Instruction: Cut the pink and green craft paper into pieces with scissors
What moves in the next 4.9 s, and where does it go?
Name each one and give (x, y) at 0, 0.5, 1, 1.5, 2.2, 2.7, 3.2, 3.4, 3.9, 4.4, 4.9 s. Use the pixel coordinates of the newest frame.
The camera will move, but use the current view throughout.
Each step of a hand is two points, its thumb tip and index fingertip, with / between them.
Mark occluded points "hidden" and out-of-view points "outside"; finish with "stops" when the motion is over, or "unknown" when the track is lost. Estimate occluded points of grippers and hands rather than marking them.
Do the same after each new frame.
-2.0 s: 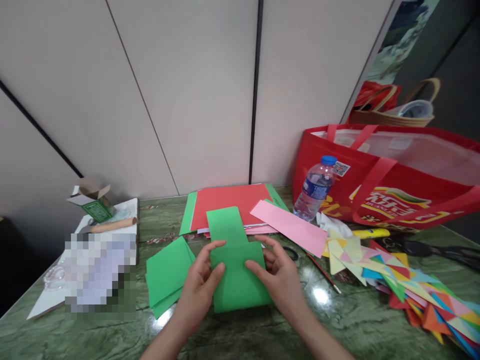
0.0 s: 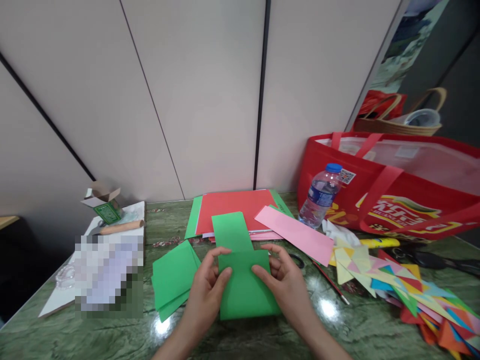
green paper sheet: (246, 285) (246, 286) (245, 285) (246, 285) (246, 287) (247, 291) (249, 325) (249, 329) (246, 278) (244, 277) (242, 277)
left hand: (233, 267)/(229, 254) (234, 267)/(230, 256) (235, 268)/(230, 255) (233, 268)/(231, 255) (235, 269)/(231, 255) (235, 270)/(233, 254) (240, 294)/(243, 260) (240, 297)/(244, 264) (242, 275)/(239, 263) stops
right hand: (254, 266)/(262, 250) (254, 266)/(261, 250) (254, 267)/(261, 250) (254, 268)/(262, 251) (254, 269)/(262, 252) (258, 264)/(259, 258) (250, 286)/(246, 285) (250, 288)/(248, 294) (262, 260)/(262, 261) (261, 261)/(261, 263) (260, 261)/(265, 258)

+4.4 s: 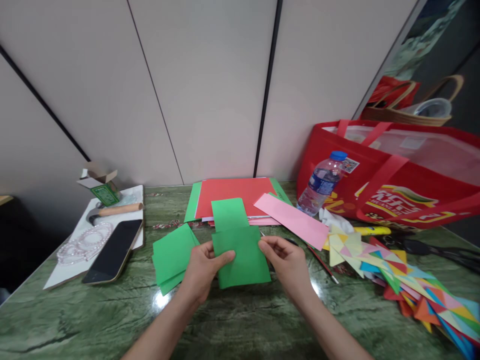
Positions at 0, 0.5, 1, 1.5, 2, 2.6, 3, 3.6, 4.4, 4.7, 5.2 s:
green paper sheet: (242, 257) (240, 257) (237, 256) (237, 255) (238, 254) (240, 255) (241, 256) (245, 260) (248, 262) (247, 262) (234, 252)
left hand: (239, 253)/(235, 244) (238, 253)/(234, 243) (235, 252)/(232, 243) (234, 251)/(232, 242) (235, 251)/(233, 242) (237, 252)/(235, 242) (237, 251)/(236, 241) (241, 256)/(239, 246) (244, 258)/(242, 249) (241, 256)/(239, 247) (231, 247)/(228, 238)
right hand: (259, 243)/(258, 245) (258, 243)/(263, 240) (250, 258)/(247, 253) (255, 246)/(255, 242) (257, 247)/(255, 252) (258, 245)/(258, 254) (259, 245)/(258, 251) (263, 242)/(260, 242) (265, 241)/(267, 238) (265, 243)/(261, 237) (254, 258)/(250, 246)

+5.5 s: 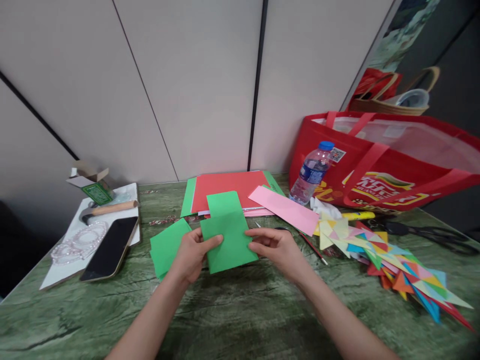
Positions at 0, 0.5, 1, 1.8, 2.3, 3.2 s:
left hand: (226, 237)/(224, 229) (231, 241)/(229, 234) (232, 242)/(230, 236) (226, 237)/(228, 233) (223, 234)/(216, 245) (214, 223)/(222, 227)
right hand: (248, 246)/(245, 236) (251, 237)/(253, 235) (253, 233)/(256, 236) stops

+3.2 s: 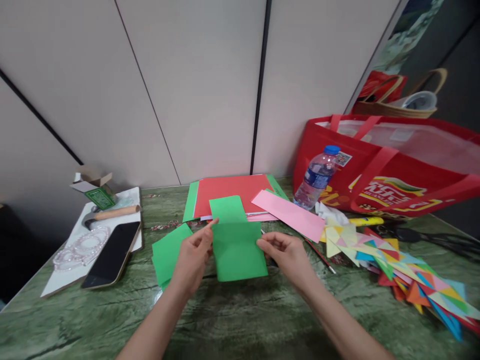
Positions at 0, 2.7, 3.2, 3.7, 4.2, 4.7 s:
green paper sheet: (239, 251) (253, 223) (253, 224) (233, 253) (232, 259) (240, 260)
right hand: (257, 241)/(260, 246) (273, 225)/(273, 228) (272, 226)/(271, 228) (255, 242)/(256, 244) (250, 245)/(252, 247) (260, 242)/(260, 222)

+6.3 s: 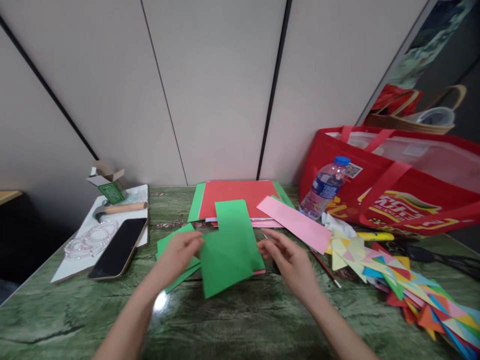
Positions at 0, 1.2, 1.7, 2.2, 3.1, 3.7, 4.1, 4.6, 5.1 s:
green paper sheet: (227, 261) (175, 258) stops
green paper sheet: (235, 220) (235, 264) (243, 267) (244, 273) (245, 275) stops
left hand: (202, 240)/(193, 253) (222, 240)/(223, 225) (229, 248)/(237, 235) (239, 251)/(237, 245) (232, 247)/(231, 243) stops
right hand: (265, 246)/(259, 235) (245, 271)/(239, 274) (259, 250)/(254, 251) (257, 250)/(253, 245) (258, 253)/(256, 247) (260, 252)/(259, 246) (260, 251)/(259, 247) stops

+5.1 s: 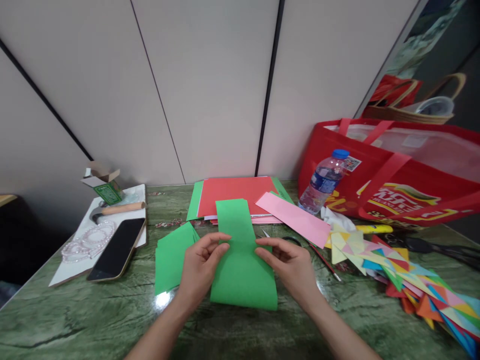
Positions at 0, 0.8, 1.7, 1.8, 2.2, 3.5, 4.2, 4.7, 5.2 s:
green paper sheet: (244, 274) (241, 278) (240, 300) (240, 302) (239, 310) (243, 251) (244, 250) (242, 254) (242, 255)
left hand: (230, 245)/(230, 242) (232, 249)/(234, 249) (238, 264)/(242, 263) (238, 265)/(243, 264) (240, 271)/(246, 270) (235, 250)/(234, 248) (228, 243)/(222, 251) (225, 241)/(218, 253) (223, 238)/(218, 249)
right hand: (257, 250)/(255, 246) (256, 254)/(255, 252) (251, 270)/(249, 275) (251, 271)/(246, 278) (251, 282)/(244, 283) (262, 246)/(260, 240) stops

